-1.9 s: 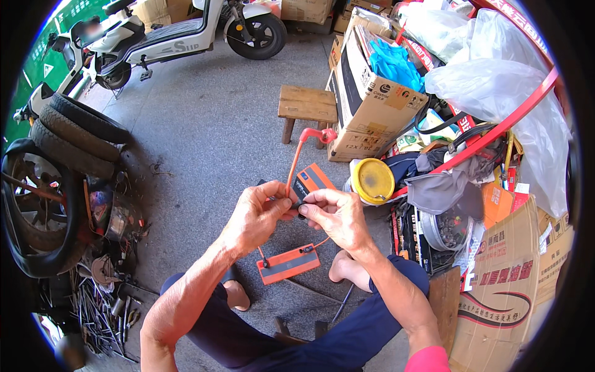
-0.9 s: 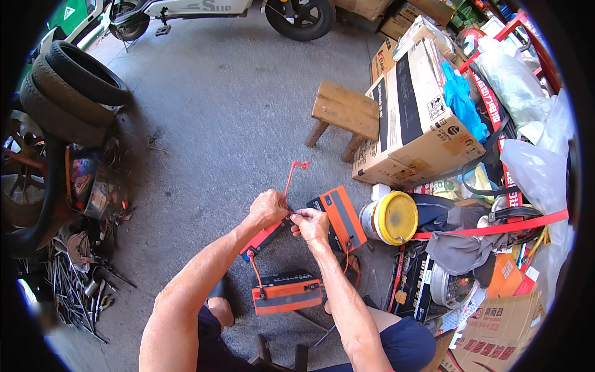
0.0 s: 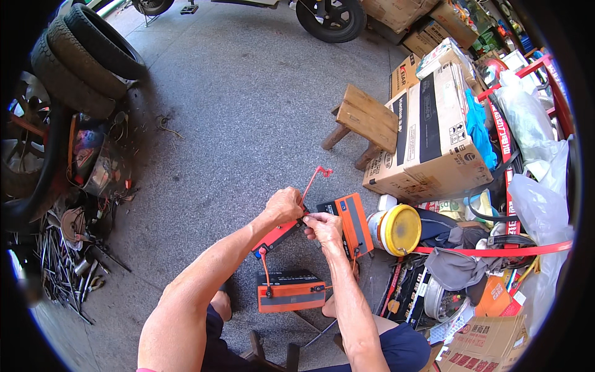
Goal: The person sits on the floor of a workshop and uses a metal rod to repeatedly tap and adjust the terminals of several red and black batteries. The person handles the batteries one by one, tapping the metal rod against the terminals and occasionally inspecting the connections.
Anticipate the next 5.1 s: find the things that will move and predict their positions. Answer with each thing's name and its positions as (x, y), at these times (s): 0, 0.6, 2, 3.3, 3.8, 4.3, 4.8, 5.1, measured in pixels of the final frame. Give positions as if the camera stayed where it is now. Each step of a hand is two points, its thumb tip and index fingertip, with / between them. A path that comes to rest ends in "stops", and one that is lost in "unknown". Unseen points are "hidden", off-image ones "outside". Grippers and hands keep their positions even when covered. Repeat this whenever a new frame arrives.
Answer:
red battery jumper cable: (311, 183) (315, 183) (312, 184) (319, 190) (322, 189) (314, 189) (315, 186) (319, 189)
right hand: (304, 217)/(306, 216) (307, 222)/(308, 222) (307, 218)/(309, 219) (304, 216)/(308, 216) (312, 215)/(310, 227) (298, 320)/(300, 320) (297, 318)/(299, 320) (289, 326)/(290, 325)

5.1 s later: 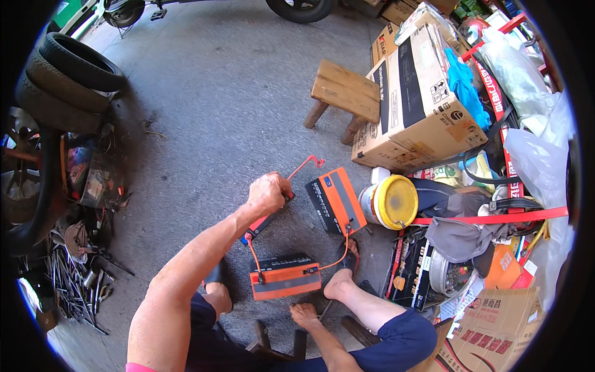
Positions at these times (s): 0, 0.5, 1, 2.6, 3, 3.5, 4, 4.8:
metal T-handle socket wrench: (307, 312) (282, 316) (356, 294) (323, 192) (323, 190) (321, 180) (324, 189) (320, 196)
right hand: (294, 312)/(296, 311) (287, 323)/(289, 319) (363, 309)/(357, 292) (329, 179)/(318, 131) (333, 187)/(329, 155) (327, 194)/(318, 164) (345, 199)/(343, 176) (334, 207)/(342, 188)

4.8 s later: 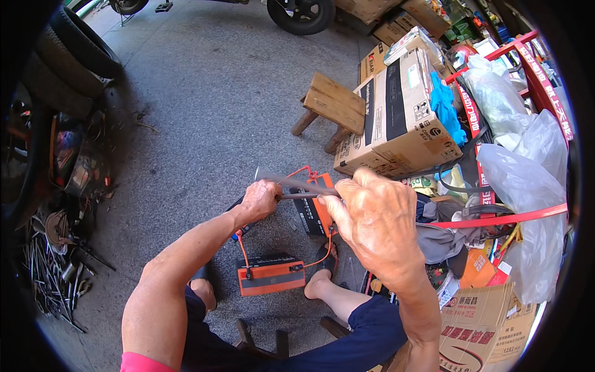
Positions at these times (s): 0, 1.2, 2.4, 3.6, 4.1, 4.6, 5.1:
right hand: (334, 198)/(342, 184) (341, 195)/(338, 180) (335, 198)/(337, 181) (334, 211)/(337, 198) (334, 205)/(329, 178) (329, 219)/(339, 208) (318, 206)/(319, 191)

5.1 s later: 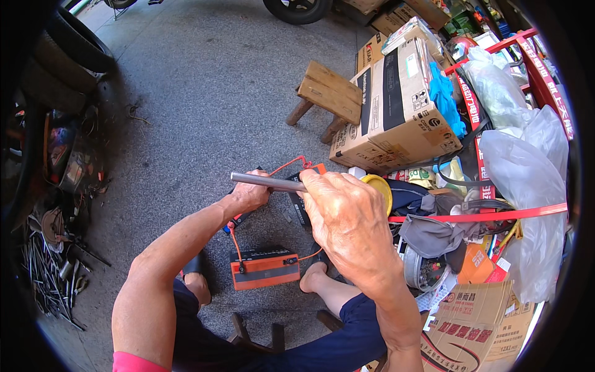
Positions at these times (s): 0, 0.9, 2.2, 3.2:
red battery jumper cable: (286, 165) (290, 162) (319, 179) hidden
metal T-handle socket wrench: (296, 188) (293, 189) (167, 229) (268, 218)
left hand: (267, 190)/(270, 188) (264, 190)/(270, 188) (164, 194)/(211, 221) (297, 179)/(319, 222)
right hand: (309, 198)/(310, 182) (301, 188)/(311, 192) (259, 179)/(263, 191) (304, 166)/(301, 168)

